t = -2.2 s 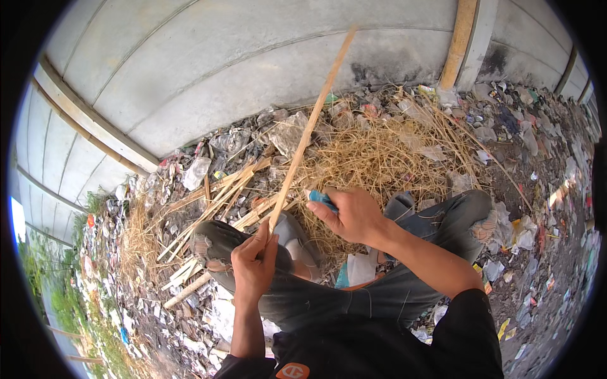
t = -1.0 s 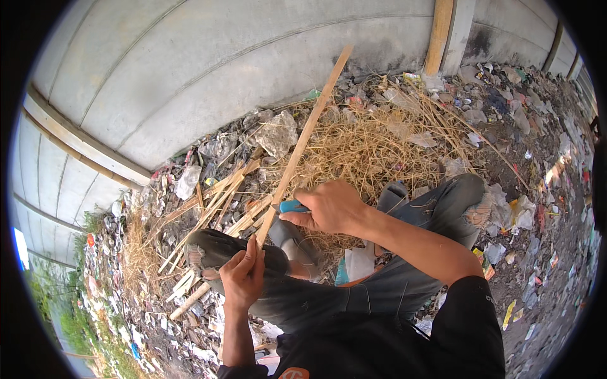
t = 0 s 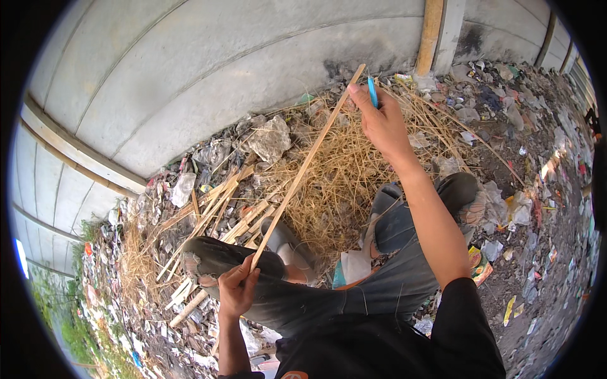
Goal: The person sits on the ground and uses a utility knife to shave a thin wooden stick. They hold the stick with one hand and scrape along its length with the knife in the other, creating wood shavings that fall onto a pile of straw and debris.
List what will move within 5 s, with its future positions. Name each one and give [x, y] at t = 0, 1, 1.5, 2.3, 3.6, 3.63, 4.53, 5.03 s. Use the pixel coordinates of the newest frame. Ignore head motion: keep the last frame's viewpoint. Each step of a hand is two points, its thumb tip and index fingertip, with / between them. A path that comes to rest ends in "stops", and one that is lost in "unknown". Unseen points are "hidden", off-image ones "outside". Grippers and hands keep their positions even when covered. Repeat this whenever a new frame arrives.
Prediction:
thin wooden stick: [303, 171] [308, 178] [298, 166] [296, 150] [294, 176] [293, 177] [292, 184] [300, 174]
blue utility knife: [373, 94] [379, 109] [314, 166] [288, 212] [301, 188] [302, 178] [350, 112] [345, 128]
left hand: [255, 270]/[251, 253] [256, 276]/[252, 260] [264, 266]/[258, 249] [272, 244]/[272, 230] [257, 268]/[256, 254] [255, 270]/[254, 256] [247, 280]/[250, 270] [258, 272]/[258, 258]
right hand: [355, 85]/[354, 102] [353, 97]/[347, 105] [285, 185]/[304, 186] [280, 222]/[303, 214] [294, 193]/[318, 190] [302, 176]/[325, 176] [334, 109]/[329, 131] [320, 126]/[318, 141]

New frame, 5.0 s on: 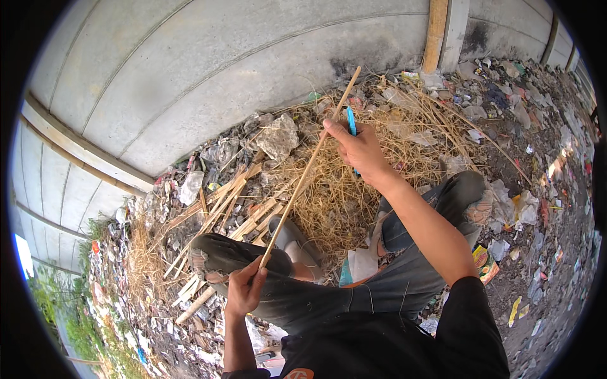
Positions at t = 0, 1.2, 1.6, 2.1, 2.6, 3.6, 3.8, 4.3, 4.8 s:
thin wooden stick: [307, 171] [303, 158] [305, 180] [311, 172] [319, 144] [312, 189] [309, 208] [309, 161] [301, 160]
blue utility knife: [352, 125] [301, 191] [348, 124] [337, 133] [299, 209] [380, 106] [437, 86] [330, 153] [295, 214]
left hand: [265, 268]/[265, 254] [272, 252]/[274, 240] [261, 271]/[262, 257] [268, 271]/[270, 258] [286, 239]/[285, 232] [275, 259]/[273, 244] [263, 274]/[265, 262] [274, 248]/[280, 243] [272, 243]/[277, 243]
right hand: [327, 123]/[325, 138] [290, 199]/[318, 197] [336, 129]/[353, 151] [318, 133]/[319, 148] [279, 215]/[291, 221] [370, 101]/[380, 123] [420, 79]/[415, 109] [304, 161]/[318, 170] [287, 225]/[308, 213]

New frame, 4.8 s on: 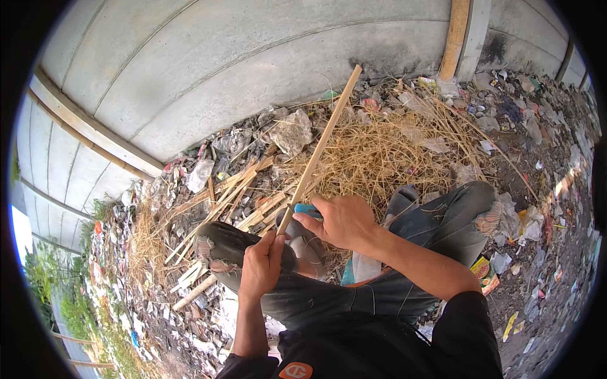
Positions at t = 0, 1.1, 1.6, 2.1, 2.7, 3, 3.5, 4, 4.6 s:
thin wooden stick: [316, 156] [305, 205] [299, 216] [313, 178] [309, 174] [313, 170] [300, 213] [299, 216] [308, 200]
blue utility knife: [306, 209] [348, 154] [398, 112] [319, 193] [312, 196] [318, 187] [346, 157] [372, 128] [360, 138]
left hand: [280, 236]/[285, 237] [275, 257]/[275, 262] [262, 276]/[263, 281] [274, 255]/[276, 249] [272, 257]/[270, 246] [273, 255]/[271, 243] [259, 277]/[259, 267] [263, 272]/[264, 262] [276, 256]/[278, 249]
right hand: [297, 219]/[319, 210] [334, 159]/[355, 170] [389, 102]/[395, 137] [304, 195]/[325, 202] [305, 200]/[324, 197] [311, 188]/[330, 188] [394, 106]/[390, 127] [366, 130]/[368, 143] [349, 142]/[357, 160]

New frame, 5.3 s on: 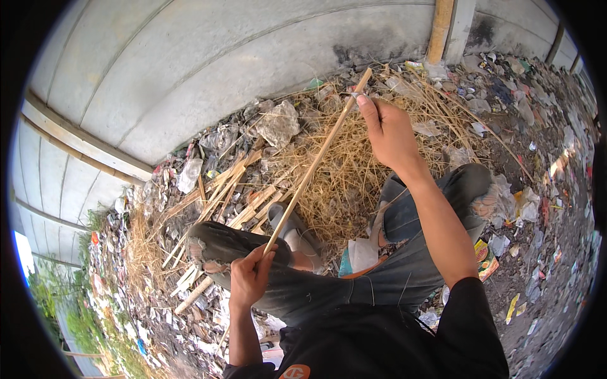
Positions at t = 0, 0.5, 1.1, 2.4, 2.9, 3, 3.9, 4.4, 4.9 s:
thin wooden stick: [306, 180] [306, 164] [311, 153] [328, 157] [323, 156] [322, 161] [316, 147] [319, 152] [322, 171]
blue utility knife: [361, 98] [314, 171] [317, 159] [339, 139] [348, 139] [324, 175] [317, 159] [315, 182] [309, 205]
left hand: [268, 252]/[271, 245] [268, 249]/[269, 241] [281, 237]/[281, 230] [300, 236]/[303, 230] [281, 243]/[281, 236] [280, 242]/[280, 235] [284, 232]/[284, 225] [286, 233]/[285, 223] [288, 230]/[286, 217]
right hand: [357, 101]/[358, 117] [319, 147]/[330, 162] [310, 165]/[323, 174] [322, 142]/[332, 157] [338, 139]/[345, 151] [322, 163]/[334, 171] [307, 169]/[318, 184] [305, 192]/[322, 202] [304, 210]/[310, 204]

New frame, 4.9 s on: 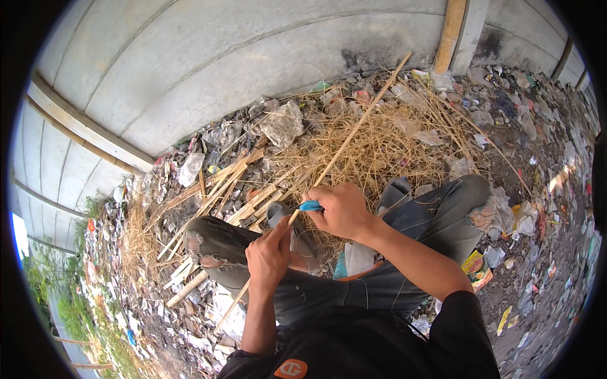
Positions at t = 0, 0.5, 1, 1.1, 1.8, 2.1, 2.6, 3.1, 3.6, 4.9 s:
thin wooden stick: [325, 172] [327, 156] [317, 181] [308, 180] [283, 175] [292, 191] [287, 201] [285, 205] [296, 193] [296, 194]
blue utility knife: [311, 206] [344, 156] [368, 153] [357, 139] [362, 123] [387, 102] [360, 122] [372, 111] [320, 167] [321, 165]
left hand: [288, 229]/[287, 216] [280, 236]/[278, 222] [277, 242]/[277, 227] [270, 240]/[267, 225] [246, 251]/[245, 233] [248, 256]/[248, 238] [248, 255]/[248, 238] [252, 250]/[252, 234] [263, 245]/[263, 229] [264, 249]/[263, 233]
right hand: [306, 210]/[311, 204] [316, 163]/[328, 159] [352, 130]/[345, 139] [342, 136]/[346, 139] [361, 124]/[360, 135] [385, 102]/[386, 121] [366, 119]/[373, 140] [364, 117]/[371, 136] [331, 154]/[342, 166] [329, 158]/[341, 171]

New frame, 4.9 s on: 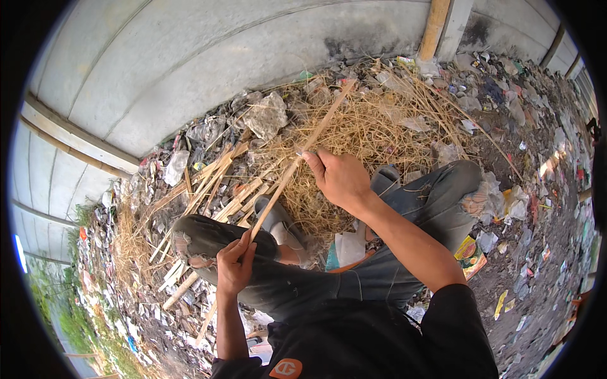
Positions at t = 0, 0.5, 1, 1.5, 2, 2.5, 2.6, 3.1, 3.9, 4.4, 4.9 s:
thin wooden stick: [282, 187] [287, 176] [304, 171] [306, 164] [300, 167] [304, 164] [304, 162] [303, 165] [301, 170] stops
blue utility knife: [305, 155] [318, 125] [335, 131] [363, 99] [330, 128] [308, 170] [309, 169] [304, 179] [306, 183] [349, 223] [349, 227]
left hand: [252, 244]/[249, 229] [261, 235]/[258, 219] [277, 229]/[272, 213] [256, 245]/[251, 230] [260, 244]/[255, 229] [269, 239]/[262, 227] stops
right hand: [313, 148]/[326, 160] [311, 136]/[324, 150] [317, 126]/[325, 150] [362, 97]/[364, 116] [323, 137]/[335, 155] [305, 166]/[315, 178] [304, 168]/[316, 180] [301, 172]/[321, 194] [295, 185]/[316, 202] [297, 186]/[318, 209] [295, 192]/[318, 214]

